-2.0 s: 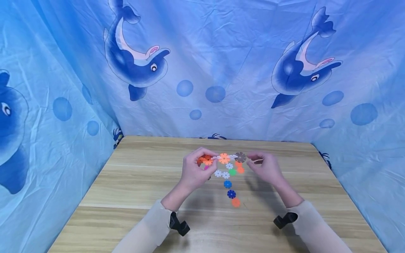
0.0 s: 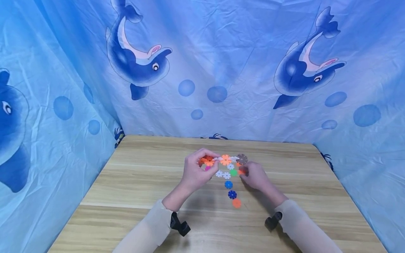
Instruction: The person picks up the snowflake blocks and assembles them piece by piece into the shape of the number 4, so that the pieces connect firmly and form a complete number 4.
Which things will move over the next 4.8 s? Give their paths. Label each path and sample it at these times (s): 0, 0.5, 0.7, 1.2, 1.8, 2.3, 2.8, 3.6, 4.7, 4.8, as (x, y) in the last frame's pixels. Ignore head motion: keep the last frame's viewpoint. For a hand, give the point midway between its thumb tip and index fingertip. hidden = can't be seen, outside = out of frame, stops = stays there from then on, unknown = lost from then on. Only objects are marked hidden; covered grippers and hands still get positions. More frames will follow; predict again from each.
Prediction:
snowflake block assembly: (226, 160) (226, 160) (226, 160) (224, 160) (224, 157) (223, 157) (223, 157) (223, 157) (227, 150) (227, 149)
orange snowflake block: (242, 171) (243, 174) (244, 174) (245, 175) (251, 157) (249, 153) (249, 153) (245, 156) (247, 139) (248, 137)
right hand: (238, 174) (239, 176) (241, 177) (242, 179) (248, 159) (249, 153) (248, 154) (245, 157) (244, 139) (244, 137)

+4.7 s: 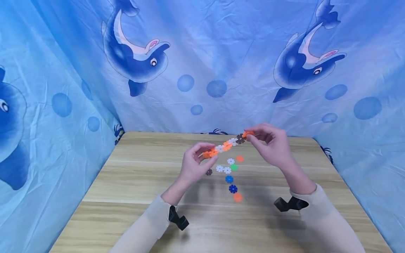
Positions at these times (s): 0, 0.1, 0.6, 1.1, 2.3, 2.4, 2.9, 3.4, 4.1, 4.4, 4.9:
snowflake block assembly: (227, 145) (227, 145) (229, 142) (228, 140) (226, 136) (226, 136) (227, 135) (226, 133) (227, 132) (232, 134) (233, 136)
orange snowflake block: (247, 134) (248, 132) (246, 125) (245, 122) (242, 117) (242, 117) (244, 116) (242, 114) (245, 112) (251, 116) (253, 119)
orange snowflake block: (240, 159) (240, 159) (240, 159) (240, 159) (240, 159) (240, 159) (242, 162) (245, 161) (232, 146) (228, 150) (224, 150)
right hand: (244, 134) (244, 132) (241, 125) (246, 122) (239, 157) (237, 159) (238, 164) (241, 164) (232, 148) (228, 152) (225, 153)

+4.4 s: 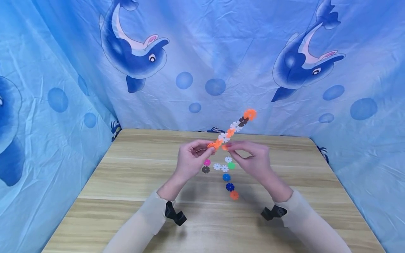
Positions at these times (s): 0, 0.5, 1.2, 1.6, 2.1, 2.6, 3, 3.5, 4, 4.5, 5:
orange snowflake block: (250, 115) (252, 117) (255, 122) (255, 122) (258, 124) (260, 125) (254, 123) (251, 123) (250, 120) stops
orange snowflake block: (225, 148) (222, 148) (220, 146) (220, 147) (221, 149) (221, 148) (218, 147) stops
right hand: (225, 151) (223, 152) (222, 152) (222, 153) (221, 154) (221, 154) (228, 155) (224, 165) (222, 167) (225, 169) (230, 171)

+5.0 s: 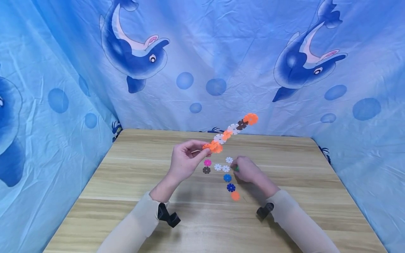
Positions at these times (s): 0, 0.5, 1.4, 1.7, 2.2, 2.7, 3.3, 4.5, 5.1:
orange snowflake block: (251, 119) (252, 120) (249, 118) (250, 119) (250, 119) (253, 122) (258, 127) (253, 119) (253, 121)
white snowflake block: (226, 169) (225, 168) (231, 151) (231, 147) (228, 149) (227, 149) (230, 151) (227, 147) (228, 148)
right hand: (230, 171) (223, 170) (230, 152) (230, 148) (227, 150) (227, 151) (229, 153) (228, 156) (233, 166)

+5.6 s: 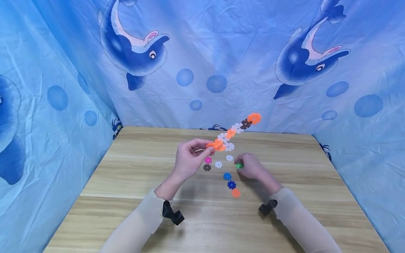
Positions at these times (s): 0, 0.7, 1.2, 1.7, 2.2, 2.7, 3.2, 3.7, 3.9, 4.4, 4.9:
snowflake block assembly: (231, 133) (231, 133) (231, 132) (232, 134) (235, 141) (236, 141) (229, 135) stops
orange snowflake block: (254, 118) (254, 119) (254, 118) (255, 120) (260, 132) (262, 133) (253, 123) stops
green snowflake block: (239, 166) (239, 153) (241, 147) (239, 149) (239, 151) (239, 151) (235, 145) (234, 145) (234, 145) (236, 146) (238, 148)
right hand: (234, 168) (235, 152) (239, 145) (238, 146) (237, 149) (237, 147) (240, 146) (236, 160) (233, 170) (231, 192) (231, 194)

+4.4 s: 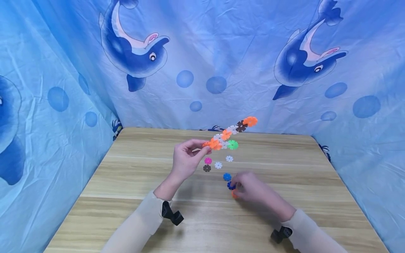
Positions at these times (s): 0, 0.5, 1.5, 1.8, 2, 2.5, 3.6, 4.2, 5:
snowflake block assembly: (227, 134) (228, 135) (228, 135) (229, 135) (228, 134) (229, 136) (230, 141) stops
orange snowflake block: (251, 122) (253, 122) (252, 122) (252, 122) (252, 122) (253, 123) (254, 131) (254, 135) (255, 134)
orange snowflake block: (235, 195) (236, 191) (243, 158) (246, 149) (247, 147) (244, 147) (245, 150) stops
right hand: (230, 193) (230, 195) (238, 160) (242, 150) (243, 148) (240, 148) (239, 151) stops

